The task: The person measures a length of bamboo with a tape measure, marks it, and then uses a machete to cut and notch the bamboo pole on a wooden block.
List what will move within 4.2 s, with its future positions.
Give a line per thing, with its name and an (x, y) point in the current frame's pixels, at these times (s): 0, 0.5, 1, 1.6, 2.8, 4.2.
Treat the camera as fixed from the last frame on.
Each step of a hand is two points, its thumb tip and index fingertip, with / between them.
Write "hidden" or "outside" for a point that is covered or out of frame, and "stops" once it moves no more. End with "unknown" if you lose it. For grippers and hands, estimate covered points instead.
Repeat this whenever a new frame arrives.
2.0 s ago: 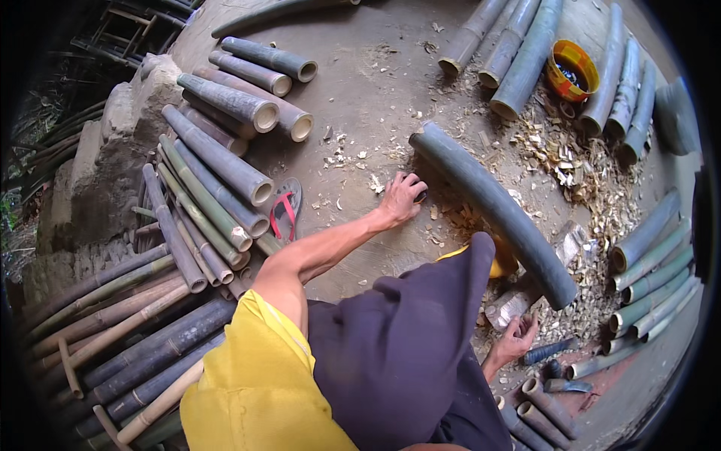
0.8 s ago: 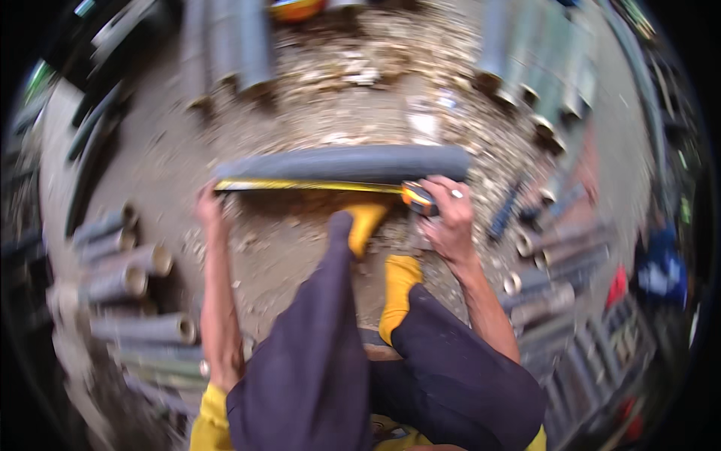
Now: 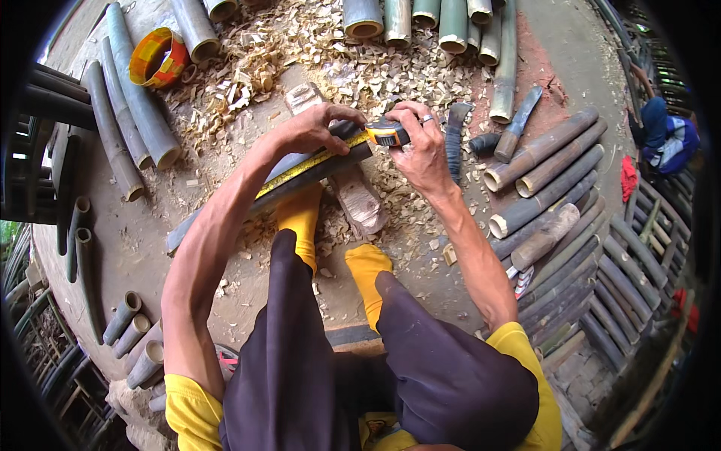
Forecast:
thick grey-blue bamboo pole: (282, 175) (275, 181) (275, 178) (278, 177) (284, 176) (261, 170)
black and orange tape measure: (389, 134) (387, 133) (385, 133) (387, 132) (393, 134) (445, 280)
short knife with black wrapped handle: (455, 141) (455, 141) (452, 167) (382, 185) (459, 125) (461, 115)
left hand: (344, 155)/(364, 125) (340, 156)/(357, 128) (340, 154)/(355, 125) (342, 155)/(359, 126) (339, 156)/(360, 128) (304, 190)/(298, 134)
right hand: (394, 141)/(393, 117) (390, 155)/(400, 106) (452, 154)/(464, 136) (380, 199)/(382, 174) (448, 121)/(477, 101) (436, 278)/(445, 265)

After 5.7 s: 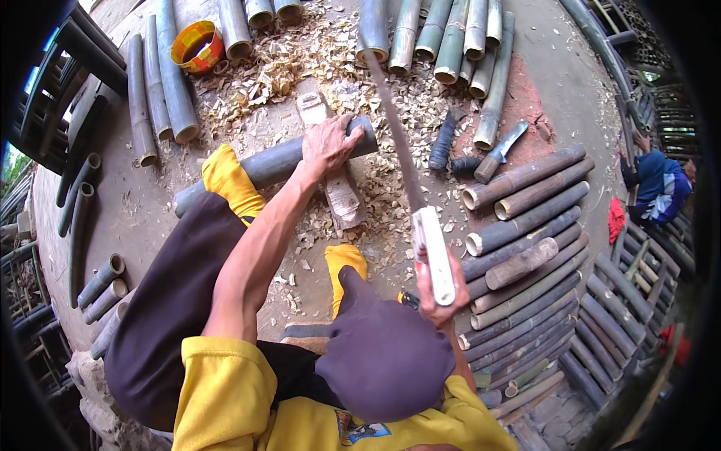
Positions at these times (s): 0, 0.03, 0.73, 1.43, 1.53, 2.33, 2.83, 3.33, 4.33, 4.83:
hand saw with white handle: (412, 186) (407, 185) (397, 193) (405, 210) (389, 193) (403, 232) (388, 203) (379, 170) (377, 165) (362, 143)
left hand: (363, 128)/(350, 119) (362, 128)/(349, 119) (371, 130)/(357, 118) (375, 132)/(357, 125) (366, 133)/(349, 122) (356, 161)/(344, 131) (354, 156)/(344, 124) (357, 150)/(343, 123) (357, 153)/(345, 127) (354, 160)/(343, 132)
right hand: (424, 271)/(444, 244) (418, 266)/(437, 238) (407, 268)/(421, 241) (413, 274)/(424, 256) (396, 249)/(406, 229) (406, 294)/(409, 284) (400, 262)/(405, 247) (397, 252)/(402, 241) (391, 241)/(400, 224) (386, 218)/(391, 205)

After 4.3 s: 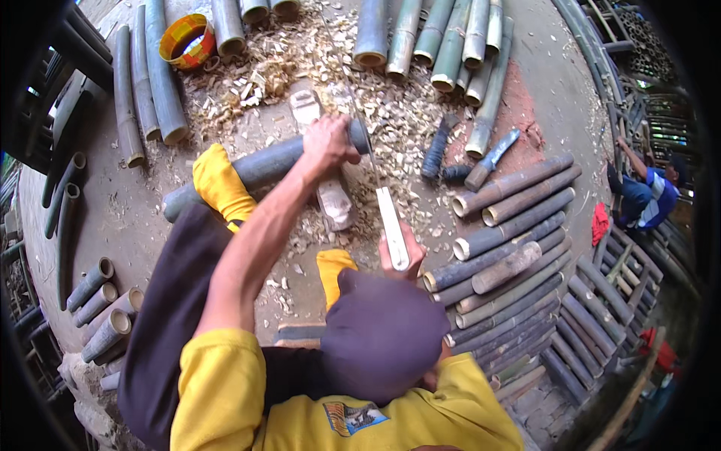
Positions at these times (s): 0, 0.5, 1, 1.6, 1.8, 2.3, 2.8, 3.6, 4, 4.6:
hand saw with white handle: (377, 175) (363, 153) (375, 177) (394, 236) (381, 154) (392, 238) (394, 252) (374, 146) (376, 149) (372, 160)
right hand: (388, 249)/(397, 233) (384, 228)/(389, 216) (386, 258)/(392, 246) (408, 318)/(416, 302) (394, 233)/(399, 223) (411, 329)/(424, 305) (409, 327)/(413, 310) (379, 213)/(382, 190) (387, 212)/(387, 193) (380, 221)/(383, 202)

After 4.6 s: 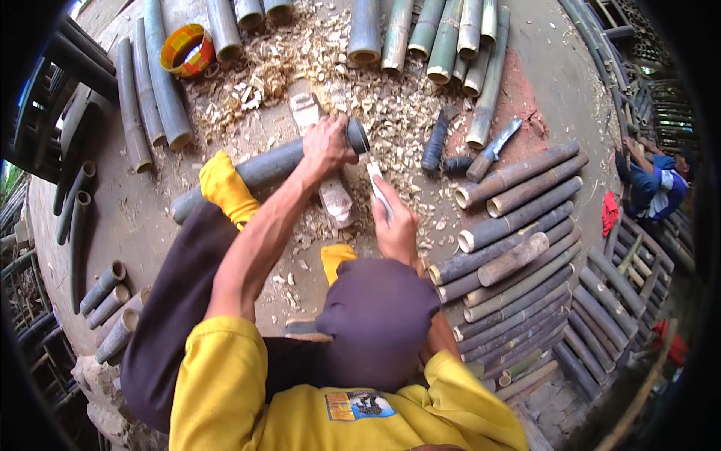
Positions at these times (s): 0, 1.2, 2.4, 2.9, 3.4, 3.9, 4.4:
thick grey-blue bamboo pole: (268, 167) (265, 167) (273, 161) (271, 159) (269, 158) (275, 154) (255, 162)
hand saw with white handle: (368, 156) hidden (381, 139) (374, 129) (370, 123) (546, 246) (524, 269)
left hand: (348, 159)/(341, 130) (345, 155)/(340, 124) (344, 152)/(337, 123) (344, 147)/(336, 120) (348, 154)/(340, 124) (316, 150)/(315, 112) (208, 189)/(216, 142)
right hand: (379, 215)/(381, 196) (411, 323)/(414, 307) (380, 205)/(383, 186) (375, 197)/(377, 180) (381, 206)/(382, 189) (511, 286)/(525, 278) (451, 209)/(461, 192)

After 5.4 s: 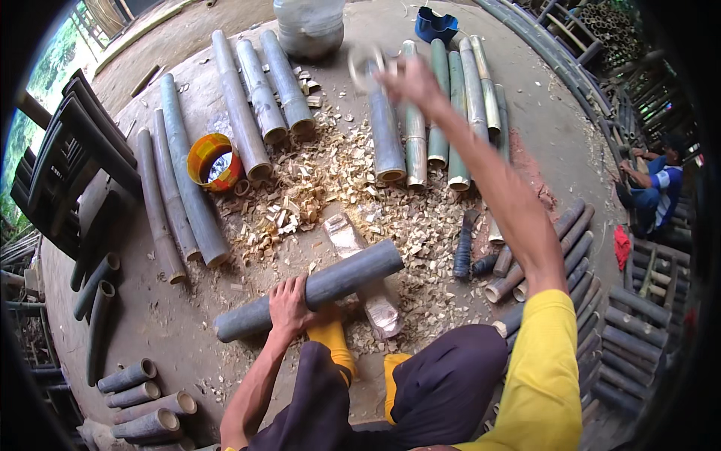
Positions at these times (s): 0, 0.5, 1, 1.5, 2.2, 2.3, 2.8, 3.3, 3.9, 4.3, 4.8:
thick grey-blue bamboo pole: (311, 290) (323, 285) (303, 290) (315, 285) (312, 288) (306, 288) (130, 250) (103, 238) (281, 295) (284, 308) (271, 312)
short knife with black wrapped handle: (464, 245) (464, 245) (475, 273) (426, 299) (471, 235) (467, 233) (466, 242) stops
notched wooden block: (363, 276) (363, 276) (363, 276) (363, 276) (363, 276) (363, 276) (364, 262) (310, 361) (359, 282) (359, 318) (359, 318)
machete with wooden handle: (504, 257) (504, 257) (504, 257) (504, 257) (504, 257) (504, 257) (504, 257) (504, 257) (504, 257) (513, 236) (519, 245)
left hand: (313, 311)/(303, 275) (326, 305)/(318, 265) (335, 293)/(327, 263) (334, 297)/(323, 263) (266, 307)/(281, 306) (255, 297)/(266, 295) (128, 266)/(123, 234) (123, 280)/(95, 229) (276, 319)/(279, 277) (329, 315)/(323, 279) (330, 323)/(327, 291)
right hand: (370, 80)/(384, 77) (466, 238)/(477, 227) (479, 257)/(485, 243) (415, 296)/(417, 278) (455, 242)/(474, 225) (449, 246)/(469, 227) (359, 310)/(383, 266) (334, 380)/(325, 343) (346, 329)/(368, 293) (493, 257)/(508, 243) (508, 248)/(522, 240)

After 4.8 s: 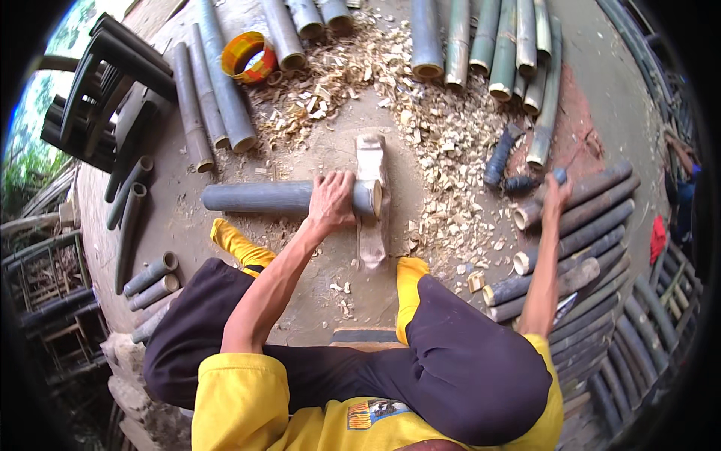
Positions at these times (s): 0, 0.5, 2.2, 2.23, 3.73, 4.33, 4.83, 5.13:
thick grey-blue bamboo pole: (291, 197) (296, 216) (303, 220) (302, 220) (299, 223) stops
machete with wooden handle: (558, 177) (395, 202) (393, 221) (393, 223) (378, 188) (379, 194) (369, 197) (370, 181)
left hand: (350, 216)/(350, 181) (354, 239)/(358, 202) (349, 242)/(356, 205) (350, 241)/(357, 205) (344, 244)/(350, 209) (349, 235)/(350, 204) (348, 230)/(351, 203) (347, 245)/(352, 208)
right hand: (546, 176)/(562, 173) (408, 251)/(418, 240) (391, 246)/(399, 236) (391, 247)/(399, 236) (391, 242)/(399, 234) (393, 252)/(400, 244) (385, 247)/(393, 235) (385, 249)/(398, 234)

